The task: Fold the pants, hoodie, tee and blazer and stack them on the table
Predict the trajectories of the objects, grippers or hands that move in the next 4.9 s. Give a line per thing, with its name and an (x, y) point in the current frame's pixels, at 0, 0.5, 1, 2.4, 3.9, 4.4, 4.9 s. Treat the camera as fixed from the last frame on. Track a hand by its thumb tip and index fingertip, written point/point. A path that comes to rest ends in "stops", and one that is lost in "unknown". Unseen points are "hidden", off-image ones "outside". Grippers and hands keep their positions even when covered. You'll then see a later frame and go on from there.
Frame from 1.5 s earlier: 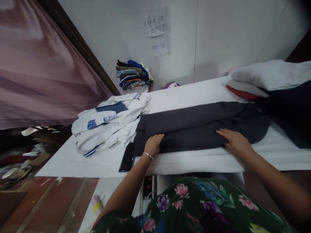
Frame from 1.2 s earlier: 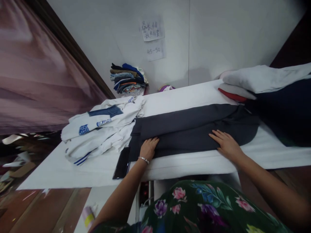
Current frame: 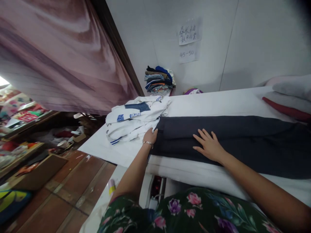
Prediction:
dark grey pants: (221, 142) (225, 141) (228, 141) (250, 131) (260, 141) (269, 140) (265, 142)

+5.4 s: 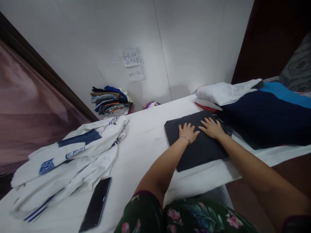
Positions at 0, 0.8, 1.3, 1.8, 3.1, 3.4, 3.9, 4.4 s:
dark grey pants: (197, 139) (197, 139) (197, 139) (199, 141) (166, 145) stops
left hand: (198, 131)/(193, 126) (182, 126)/(176, 124) (175, 126)/(172, 125) (172, 134)/(169, 136) (153, 171)/(155, 158) (151, 170)/(158, 158) (156, 163)/(156, 154) (164, 155)/(160, 144)
right hand: (198, 126)/(198, 120) (190, 120)/(192, 117) (198, 115)/(199, 115) (218, 124)/(221, 122) (194, 159)/(195, 145) (196, 149)/(194, 138) (189, 156)/(184, 144) (174, 147)/(175, 136)

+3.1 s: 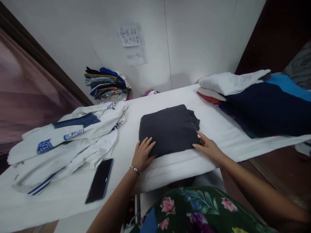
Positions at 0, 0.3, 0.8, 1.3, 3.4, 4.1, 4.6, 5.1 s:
dark grey pants: (169, 130) (170, 131) (168, 132) (168, 132) (168, 132) (170, 133) (165, 107) (175, 134)
left hand: (154, 155)/(156, 143) (152, 153)/(159, 143) (157, 147)/(157, 139) (165, 140)/(161, 130) unknown
right hand: (194, 144)/(195, 133) (198, 135)/(196, 125) (190, 141)/(186, 130) (175, 133)/(176, 123) (203, 127)/(202, 120) (192, 132)/(185, 126) (194, 99)/(193, 96) (187, 111)/(187, 113)

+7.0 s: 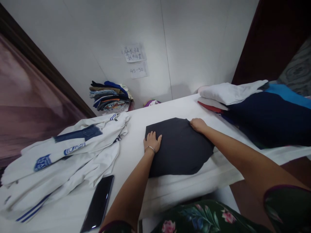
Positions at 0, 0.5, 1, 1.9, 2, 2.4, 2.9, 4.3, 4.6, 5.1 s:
right hand: (192, 125)/(191, 127) (221, 127)/(220, 131) (290, 178)/(284, 170) (203, 151)/(202, 152) (202, 151)/(203, 153) (236, 148)/(234, 145) (183, 138)/(183, 139) (190, 152)/(187, 141) (187, 153)/(185, 144) (187, 146)/(186, 138)

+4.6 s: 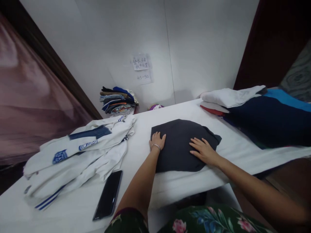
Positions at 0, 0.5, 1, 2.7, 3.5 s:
left hand: (165, 134)/(160, 132) (153, 137)/(149, 137) (164, 136)/(159, 133) (155, 136)/(153, 140) (158, 136)/(157, 140)
right hand: (191, 150)/(188, 143) (191, 145)/(189, 137) (169, 132)/(166, 131) (203, 130)/(201, 132) (200, 130)/(199, 134)

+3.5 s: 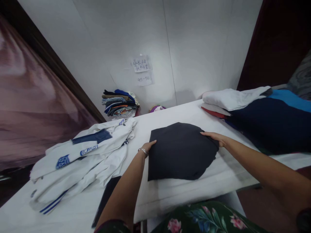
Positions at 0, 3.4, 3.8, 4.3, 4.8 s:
dark grey pants: (181, 151) (189, 146) stops
left hand: (157, 140)/(157, 144) (159, 158)/(166, 155) (177, 158)/(173, 147) (177, 158)/(173, 147) unknown
right hand: (200, 134)/(199, 139) (211, 124)/(206, 118) (199, 147)/(196, 138) (191, 155)/(187, 155) (187, 156)/(186, 159)

